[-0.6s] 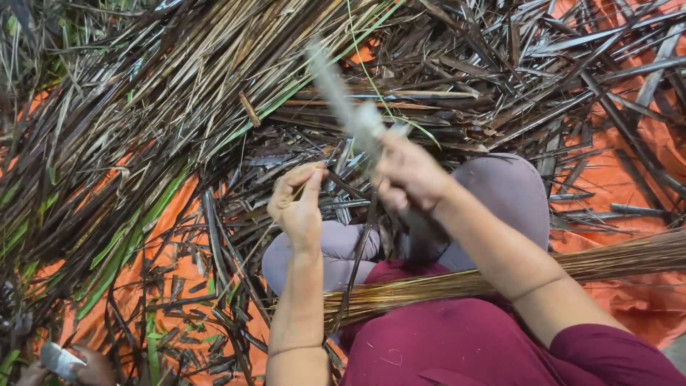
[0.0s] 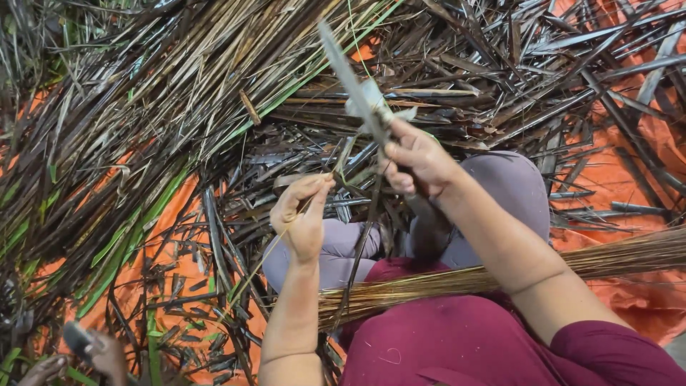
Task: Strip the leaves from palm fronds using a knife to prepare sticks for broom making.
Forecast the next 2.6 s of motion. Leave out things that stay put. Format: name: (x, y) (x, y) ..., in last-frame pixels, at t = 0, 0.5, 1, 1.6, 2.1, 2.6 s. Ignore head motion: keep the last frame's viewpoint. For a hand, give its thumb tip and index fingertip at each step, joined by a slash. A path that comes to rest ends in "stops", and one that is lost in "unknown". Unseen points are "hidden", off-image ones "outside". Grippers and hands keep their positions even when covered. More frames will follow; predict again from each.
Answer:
long knife with dark handle: (379, 131) (512, 69) (424, 74) (404, 77) (456, 74) (472, 77)
thin palm midrib stick: (298, 216) (306, 238) (396, 249) hidden hidden hidden
dark brown palm leaf strip: (362, 244) (362, 244) (362, 244) (362, 244) (354, 232) hidden
left hand: (334, 182)/(327, 188) (304, 225)/(299, 230) (427, 241)/(423, 245) (413, 277)/(418, 277) (362, 213)/(355, 211) (223, 155)/(235, 140)
right hand: (386, 148)/(376, 113) (505, 49)/(522, 24) (414, 61)/(409, 50) (394, 58)/(391, 36) (453, 63)/(460, 56) (474, 67)/(481, 50)

